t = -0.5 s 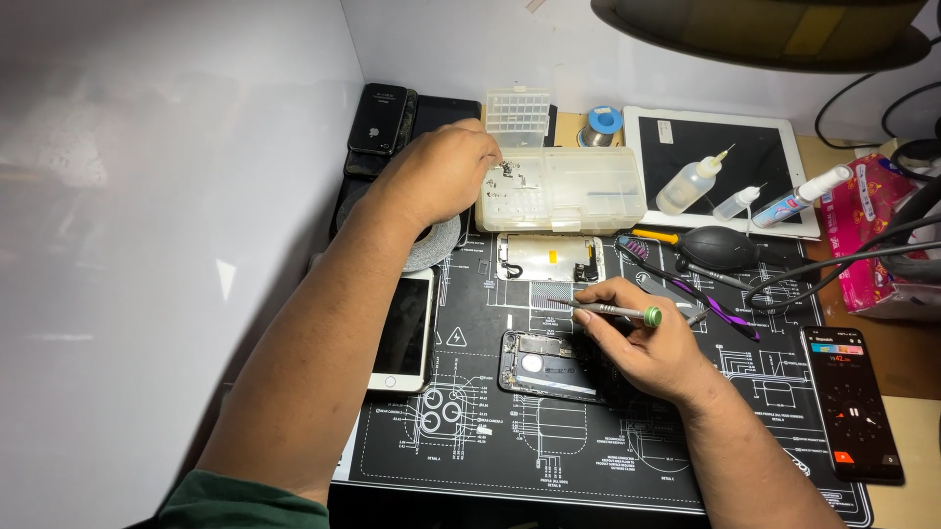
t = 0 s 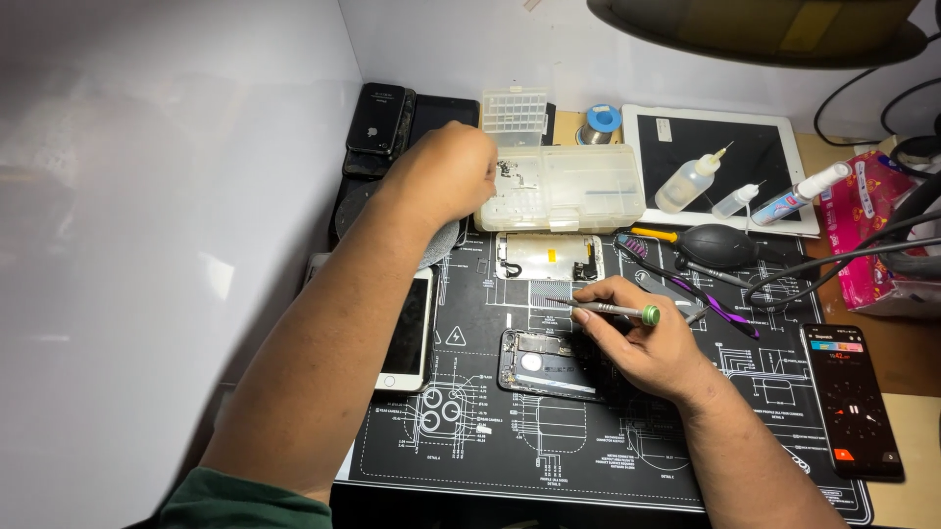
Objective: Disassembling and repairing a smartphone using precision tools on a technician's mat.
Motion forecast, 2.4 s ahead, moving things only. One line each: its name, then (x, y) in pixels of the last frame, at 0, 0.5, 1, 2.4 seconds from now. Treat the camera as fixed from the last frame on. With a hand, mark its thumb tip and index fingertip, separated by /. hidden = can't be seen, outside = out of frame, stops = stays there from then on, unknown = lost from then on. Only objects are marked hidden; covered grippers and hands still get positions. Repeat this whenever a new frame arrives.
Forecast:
left hand: (483, 179)/(468, 197) (487, 183)/(485, 184) (480, 155)/(465, 173) (481, 170)/(472, 182)

